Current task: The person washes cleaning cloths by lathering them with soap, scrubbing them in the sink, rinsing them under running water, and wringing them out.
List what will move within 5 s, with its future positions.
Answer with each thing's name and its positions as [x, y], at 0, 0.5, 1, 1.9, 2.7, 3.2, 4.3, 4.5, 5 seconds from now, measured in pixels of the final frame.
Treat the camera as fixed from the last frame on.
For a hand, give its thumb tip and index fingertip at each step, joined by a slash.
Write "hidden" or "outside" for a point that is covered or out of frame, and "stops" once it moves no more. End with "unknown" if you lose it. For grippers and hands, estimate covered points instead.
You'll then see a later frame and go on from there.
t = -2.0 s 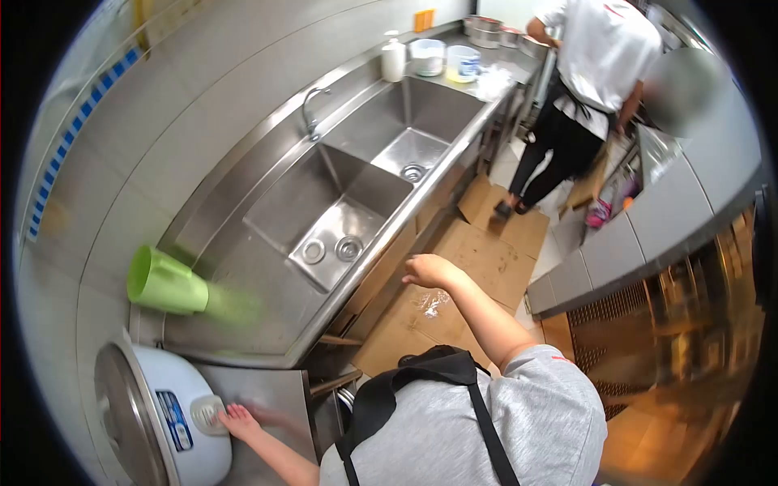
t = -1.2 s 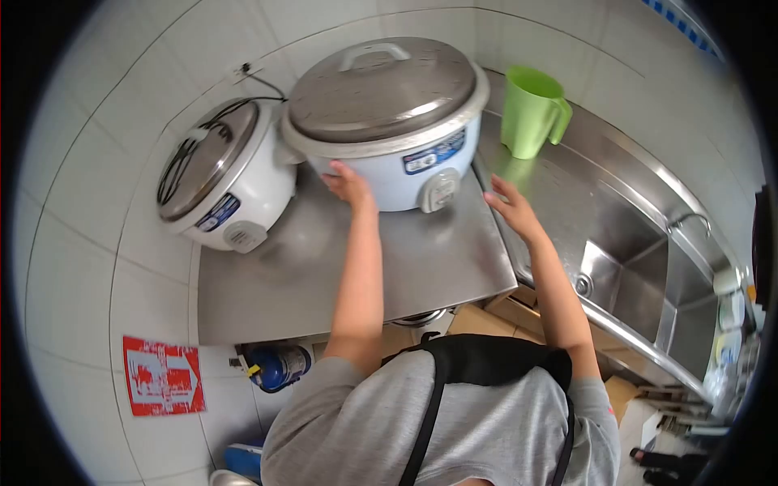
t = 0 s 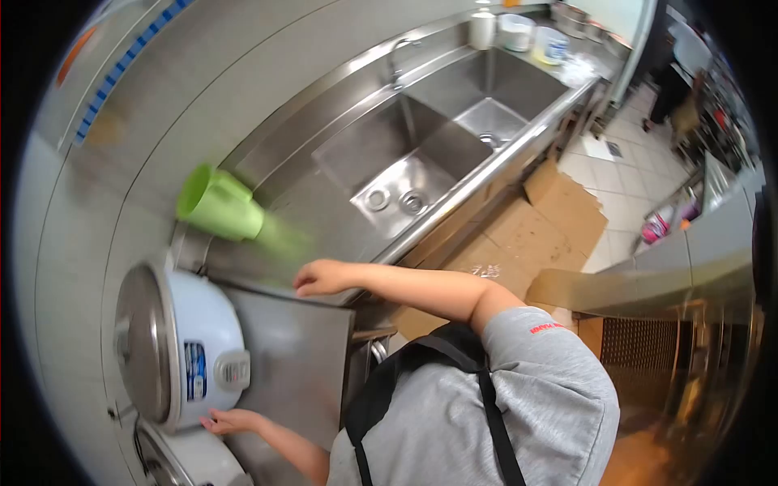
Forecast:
small translucent plastic tub: [515, 33] [515, 33] [515, 33] [515, 33] [518, 31] [513, 34] [479, 145] stops
blue cleaning cloth: hidden hidden hidden hidden hidden [515, 22] [480, 123] stops
left hand: [208, 411]/[203, 418] [392, 170]/[375, 163] [582, 96]/[583, 91] [618, 68]/[618, 66] [557, 100]/[548, 100] [509, 120]/[501, 121] [487, 101]/[480, 101] [490, 111]/[484, 112] [500, 113]/[493, 114]
right hand: [301, 296]/[298, 288] [606, 188]/[600, 191] [648, 192]/[643, 194] [646, 152]/[648, 154] [533, 35]/[530, 26] [518, 34]/[519, 30] [499, 151]/[498, 150] [494, 149]/[483, 147] [473, 155]/[472, 156]

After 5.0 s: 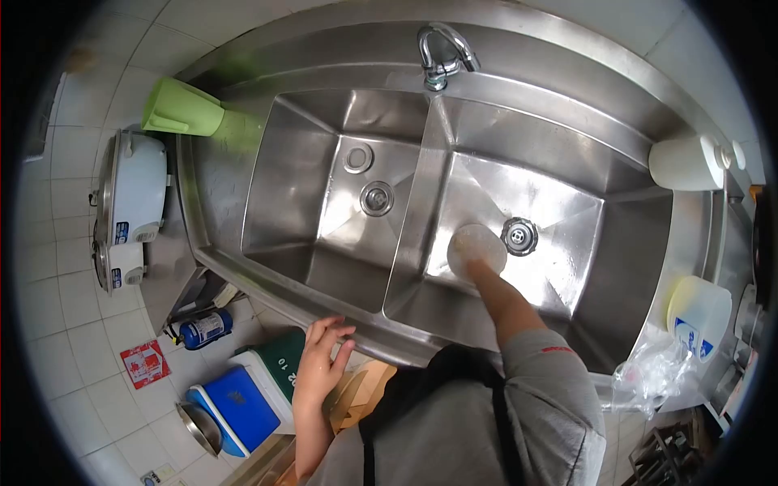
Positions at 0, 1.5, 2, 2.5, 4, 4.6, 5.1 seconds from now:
beige cleaning cloth: hidden hidden [500, 250] [507, 239] [479, 247] [477, 239] [487, 193]
left hand: [351, 344]/[351, 331] [473, 238]/[471, 239] [473, 237]/[472, 229] [502, 256]/[495, 249] [464, 242]/[458, 237] [468, 235]/[469, 237] [473, 185]/[491, 195]
right hand: [457, 242]/[470, 235] [479, 253]/[477, 243] [500, 256]/[504, 247] [525, 233]/[504, 237] [501, 223]/[498, 232] [476, 243]/[469, 238] [460, 211]/[460, 217]

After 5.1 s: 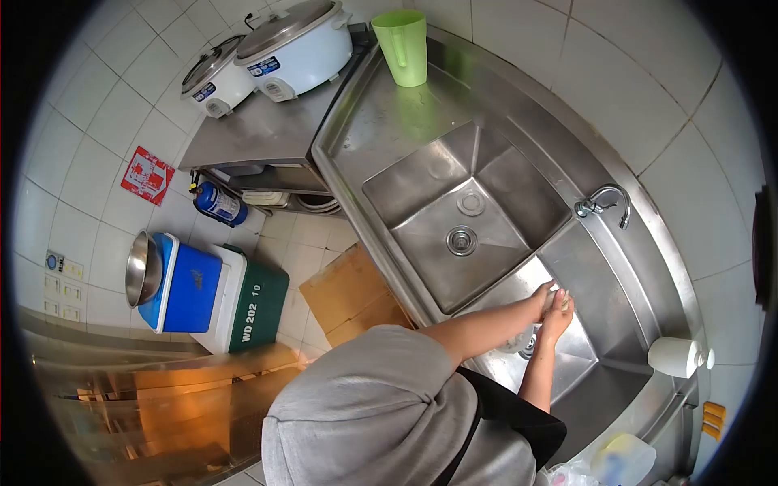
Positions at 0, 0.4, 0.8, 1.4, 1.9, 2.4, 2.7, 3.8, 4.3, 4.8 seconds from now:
beige cleaning cloth: [558, 295] [558, 295] [551, 294] [562, 272] [523, 268] [504, 293] stops
blue cleaning cloth: [519, 322] [519, 322] [519, 322] [519, 322] [519, 322] [517, 314] [513, 314] [568, 309] [555, 319] [552, 265]
left hand: [557, 284]/[563, 297] [560, 286]/[562, 296] [556, 279]/[560, 289] [552, 242]/[546, 245] [514, 215]/[504, 215] [498, 297]/[499, 277] [522, 311]/[522, 298] [573, 308]/[572, 318] [563, 294]/[561, 305] [539, 225]/[540, 227]
right hand: [562, 290]/[555, 294] [565, 281]/[559, 288] [561, 279]/[554, 285] [606, 285]/[591, 281] [569, 299]/[573, 283] [511, 323]/[514, 312] [514, 318]/[513, 315] [571, 297]/[561, 305] [586, 310]/[576, 314] [618, 354]/[608, 338]

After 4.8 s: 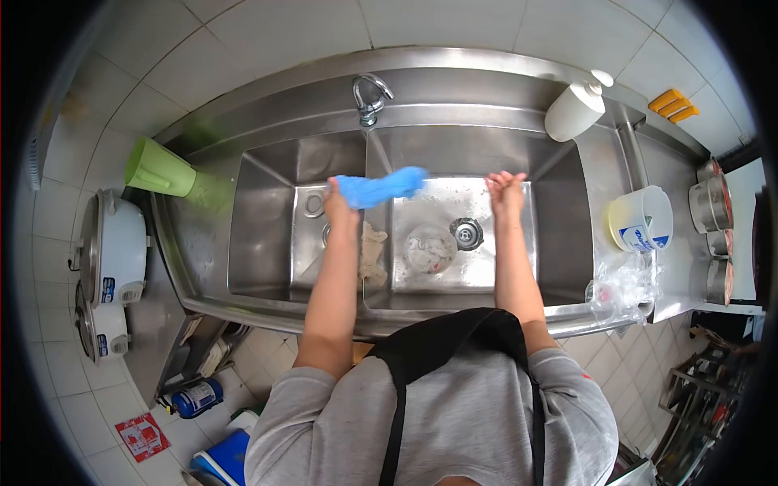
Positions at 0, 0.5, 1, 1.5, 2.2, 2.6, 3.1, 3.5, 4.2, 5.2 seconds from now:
blue cleaning cloth: [378, 187] [355, 220] [376, 234] [372, 227] [371, 237] stops
white cleaning cloth: [430, 253] [430, 253] [427, 247] [427, 248] [432, 230] [432, 211] [429, 211] [432, 198] [424, 195] [419, 183]
left hand: [337, 176]/[342, 174] [336, 199]/[341, 184] [379, 255]/[353, 224] [374, 257]/[353, 226] [437, 214]/[432, 214] [401, 181]/[425, 182] [422, 189]/[441, 199] [427, 171]/[431, 172] [417, 179]/[429, 191] [406, 163]/[424, 170]
right hand: [519, 170]/[496, 171] [463, 182]/[454, 190] [429, 257]/[421, 245] [421, 243]/[426, 244] [436, 215]/[435, 203] [440, 189]/[437, 191] [423, 190]/[428, 198] [430, 195]/[433, 188] [414, 181]/[420, 191] [408, 167]/[412, 176]

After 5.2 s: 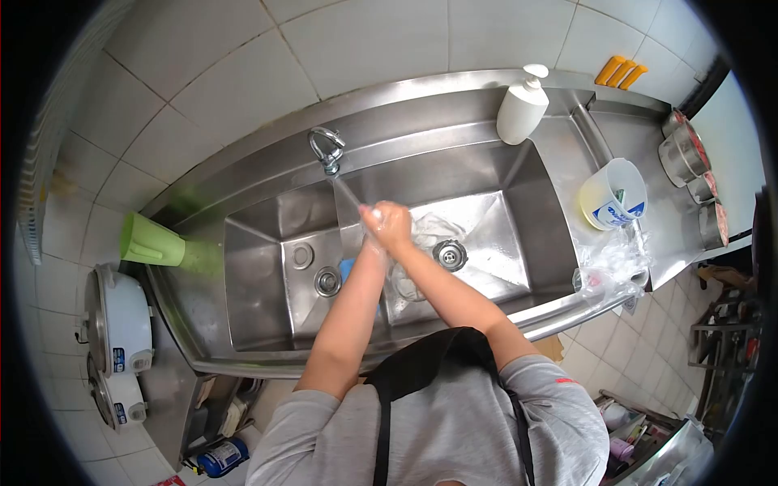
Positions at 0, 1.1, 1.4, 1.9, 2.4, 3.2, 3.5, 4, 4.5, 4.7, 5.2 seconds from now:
white cleaning cloth: [378, 220] [385, 203] [398, 206] [387, 209] [387, 211] [391, 188] [402, 221] [385, 192] [400, 203] [401, 175] [384, 200]
left hand: [369, 202]/[387, 205] [361, 187]/[382, 184] [386, 190]/[398, 194] [364, 177]/[378, 174] [388, 190]/[401, 194] [378, 172]/[395, 183] [404, 208]/[407, 205] [350, 174]/[370, 169] [407, 196]/[412, 197] [391, 154]/[404, 153] [389, 186]/[396, 192]
right hand: [369, 207]/[375, 215] [380, 193]/[378, 191] [384, 195]/[388, 197] [399, 202]/[392, 197] [374, 188]/[387, 200] [378, 173]/[388, 183] [391, 159]/[390, 161] [386, 184]/[385, 175] [405, 164]/[408, 153] [411, 195]/[417, 173] [376, 182]/[386, 189]

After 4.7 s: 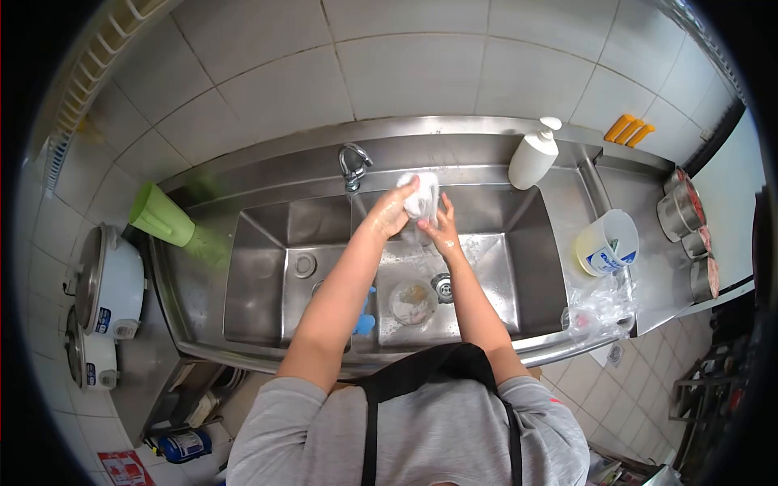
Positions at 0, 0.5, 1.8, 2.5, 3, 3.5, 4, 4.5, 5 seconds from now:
white cleaning cloth: [419, 199] [401, 220] [412, 218] [466, 208] [363, 241] [349, 307] [356, 297] [357, 291] [347, 297]
beige cleaning cloth: [415, 295] [415, 295] [415, 295] [415, 295] [415, 295] [415, 295] [414, 299] [410, 294] [411, 232]
left hand: [415, 178]/[426, 180] [406, 209]/[410, 216] [392, 206]/[405, 207] [474, 211]/[471, 205] [344, 224]/[352, 230] [339, 299]/[316, 295] [365, 309]/[339, 282] [365, 306]/[341, 279] [406, 227]/[428, 232]
right hand: [425, 219]/[432, 201] [397, 201]/[404, 210] [440, 201]/[426, 193] [461, 190]/[453, 193] [401, 205]/[387, 221] [367, 315]/[368, 312] [410, 300]/[407, 295] [405, 294]/[406, 295] [409, 230]/[408, 222]

